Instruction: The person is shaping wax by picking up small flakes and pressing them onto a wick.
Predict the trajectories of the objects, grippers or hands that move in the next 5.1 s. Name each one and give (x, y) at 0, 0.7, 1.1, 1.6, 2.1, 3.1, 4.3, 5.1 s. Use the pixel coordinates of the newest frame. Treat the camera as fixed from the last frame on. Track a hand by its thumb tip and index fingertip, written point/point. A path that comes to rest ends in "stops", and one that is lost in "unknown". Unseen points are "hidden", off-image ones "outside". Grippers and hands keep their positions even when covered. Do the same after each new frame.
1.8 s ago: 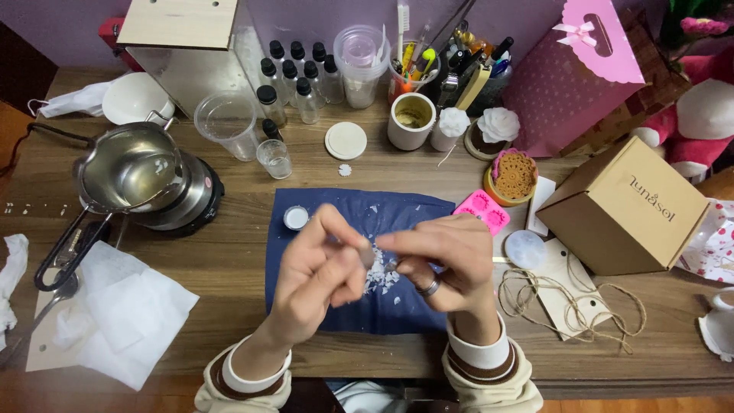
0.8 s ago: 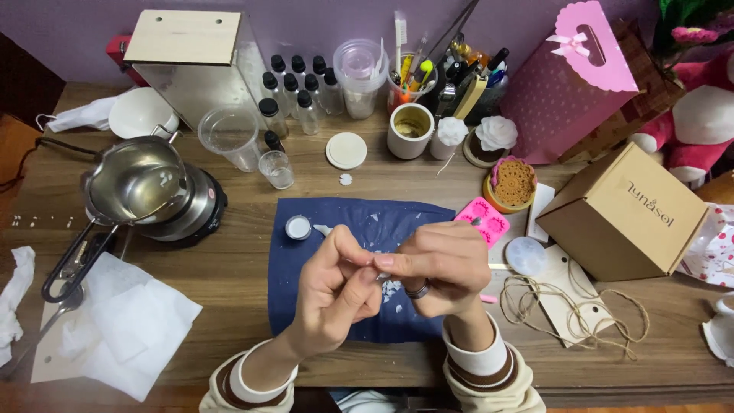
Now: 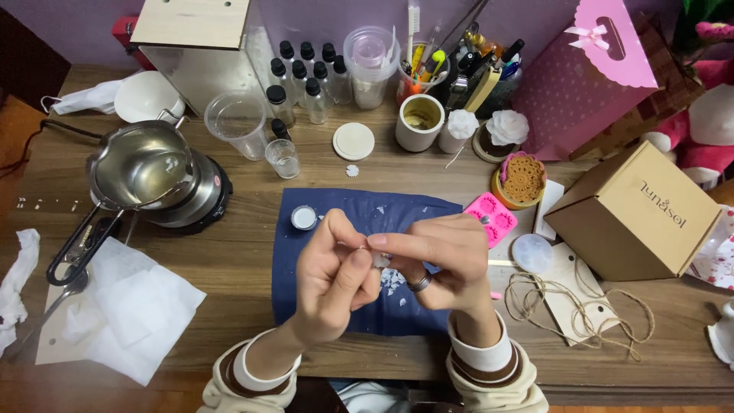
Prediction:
small white wax piece: (377, 258) (380, 258) (376, 252) (380, 255) (383, 232) (375, 236) (398, 257) (397, 254)
left hand: (363, 253)/(355, 259) (369, 255)/(361, 262) (371, 254)/(360, 258) (372, 256)/(381, 263) (362, 231)/(375, 227) (367, 238)/(383, 239) (394, 262)/(412, 219) (384, 254)/(404, 243)
right hand: (402, 243)/(373, 240) (419, 243)/(380, 238) (422, 257)/(379, 243) (405, 245)/(384, 250) (387, 234)/(374, 212) (393, 241)/(383, 215) (430, 238)/(420, 201) (408, 250)/(413, 250)

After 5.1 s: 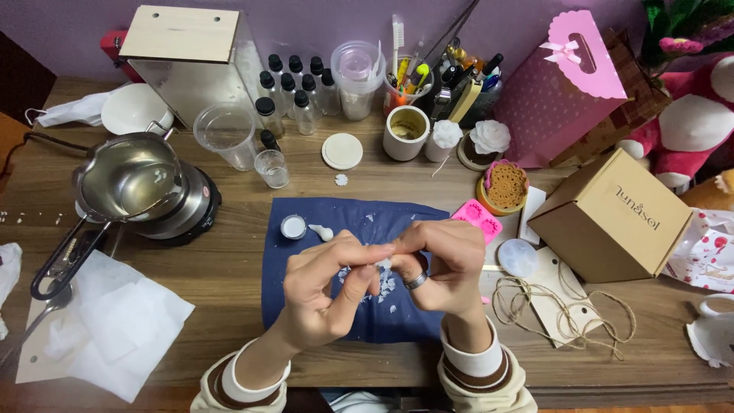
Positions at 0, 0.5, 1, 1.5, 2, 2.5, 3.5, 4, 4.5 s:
small white wax piece: (382, 264) (393, 266) (374, 265) (359, 248) (367, 250) (359, 250) (373, 277) (380, 273) (367, 256)
thin metal sculpting tool: hidden hidden (410, 243) (406, 243) (408, 232) (414, 240) (427, 256) stops
left hand: (369, 264)/(388, 253) (395, 266)/(405, 212) (375, 265)/(377, 201) (356, 248)/(361, 198) (369, 254)/(388, 224) (356, 255)/(378, 240) (362, 274)/(369, 272) (370, 272)/(377, 273) (355, 252)/(374, 248)
right hand: (392, 260)/(397, 260) (411, 233)/(409, 233) (399, 240)/(398, 239) (409, 245)/(377, 223) (405, 234)/(395, 233) (387, 264)/(377, 267) (389, 277)/(376, 273) (393, 266)/(385, 264) (386, 271)/(382, 273)

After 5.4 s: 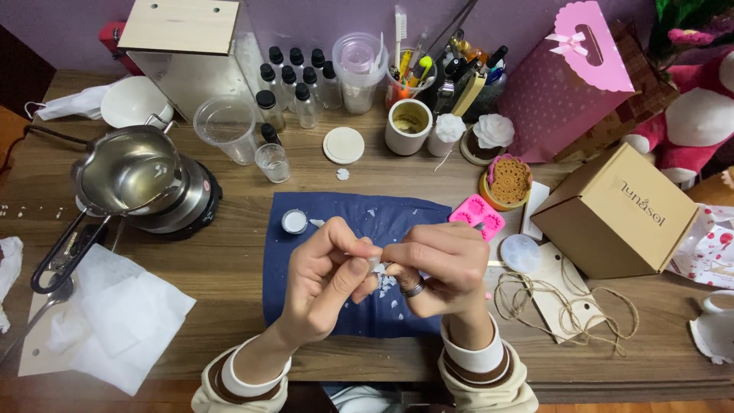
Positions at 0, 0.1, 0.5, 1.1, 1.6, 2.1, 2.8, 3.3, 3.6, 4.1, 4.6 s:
small white wax piece: (375, 264) (377, 266) (377, 251) (373, 265) (385, 277) (384, 264) (363, 239) (374, 263) (373, 263) (376, 262) (380, 251)
left hand: (364, 262)/(368, 264) (365, 263)/(370, 264) (367, 252)/(371, 252) (364, 259)/(383, 264) (376, 275)/(395, 267) (380, 274)/(388, 255) (351, 247)/(363, 231) (360, 259)/(372, 258) (364, 268)/(370, 262) (369, 270)/(371, 258) (373, 262)/(375, 253)
right hand: (394, 261)/(383, 261) (394, 261)/(383, 259) (409, 258)/(395, 254) (389, 265)/(382, 261) (402, 264)/(387, 261) (402, 251)/(388, 253) (385, 242)/(378, 247) (402, 248)/(385, 249) (412, 252)/(386, 251) (398, 252)/(386, 249) (401, 249)/(388, 248)

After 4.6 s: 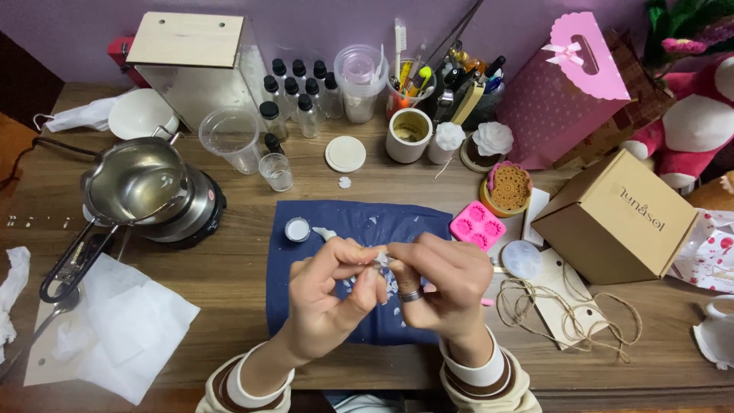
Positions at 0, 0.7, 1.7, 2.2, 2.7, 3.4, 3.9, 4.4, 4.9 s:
small white wax piece: (380, 260) (376, 252) (384, 267) (366, 243) (370, 250) (374, 255) (377, 252) (382, 254) (385, 275)
thin metal sculpting tool: hidden (445, 261) (445, 257) (444, 255) (445, 258) (467, 255) (456, 258) (459, 262) (465, 275)
left hand: (373, 271)/(375, 263) (375, 260)/(367, 260) (373, 275)/(378, 274) (360, 254)/(375, 241) (368, 255)/(365, 253) (373, 260)/(388, 248) (375, 260)/(386, 236) (380, 255)/(381, 243) (382, 281)/(385, 264)
right hand: (401, 258)/(388, 257) (420, 260)/(373, 233) (449, 244)/(406, 209) (405, 256)/(386, 246) (400, 246)/(379, 240) (421, 244)/(408, 239) (412, 252)/(393, 240) (414, 251)/(393, 249) (424, 265)/(396, 259)

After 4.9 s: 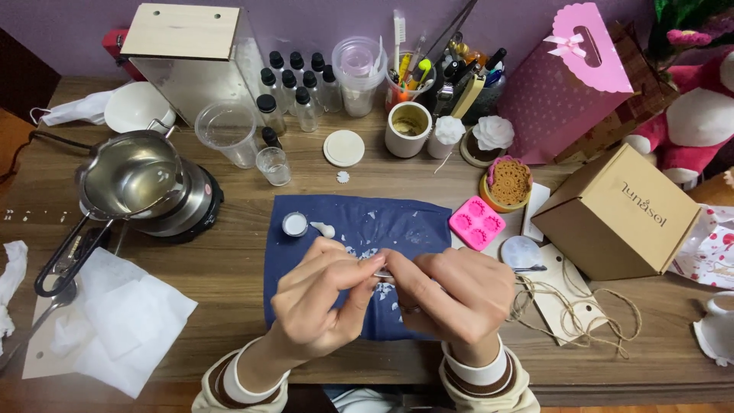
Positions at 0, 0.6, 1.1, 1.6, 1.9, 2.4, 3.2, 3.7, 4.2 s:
small white wax piece: (377, 272) (376, 274) (377, 274) (376, 263) (373, 263) (371, 281) (367, 246) (368, 253) (353, 259)
thin metal sculpting tool: (459, 272) (455, 274) (455, 274) (463, 274) (461, 280) (460, 283) (454, 274) (455, 268) (441, 273)
left hand: (375, 278)/(377, 261) (369, 275)/(372, 263) (369, 278)/(372, 266) (368, 268)/(374, 260) (363, 261)/(367, 271) (365, 280)/(366, 291) (371, 255)/(369, 225) (357, 256)/(376, 235) (347, 265)/(361, 233)
right hand: (417, 262)/(389, 256) (421, 262)/(387, 258) (415, 261)/(386, 263) (414, 258)/(387, 242) (423, 265)/(382, 248) (422, 276)/(379, 257) (425, 256)/(384, 229) (424, 260)/(383, 243) (394, 275)/(378, 255)

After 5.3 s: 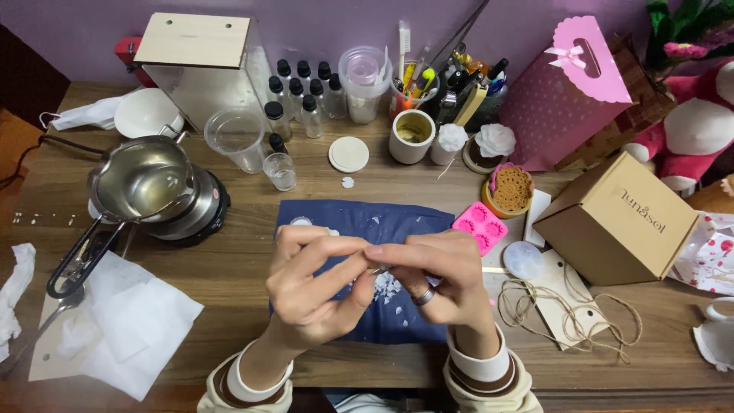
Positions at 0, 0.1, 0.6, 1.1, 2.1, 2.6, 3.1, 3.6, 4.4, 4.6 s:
small white wax piece: (374, 266) (376, 267) (368, 250) (363, 236) (372, 255) (378, 253) (378, 252) (376, 265) (357, 252) (355, 245)
thin metal sculpting tool: (396, 266) (398, 265) (412, 247) (400, 248) (389, 256) (394, 263) (398, 269) (391, 270) hidden hidden
left hand: (370, 269)/(376, 259) (373, 273)/(376, 258) (364, 248)/(371, 246) (364, 228)/(364, 227) (359, 243)/(372, 261) (377, 259)/(380, 282) (374, 253)/(375, 261) (367, 267)/(370, 263) (341, 249)/(358, 260) (351, 246)/(364, 248)
right hand: (398, 259)/(371, 250) (399, 258)/(372, 252) (418, 245)/(402, 215) (403, 249)/(395, 208) (388, 255)/(365, 242) (410, 255)/(381, 243) (411, 270)/(384, 237) (411, 275)/(378, 262) (392, 280)/(376, 261) (394, 276)/(374, 235)

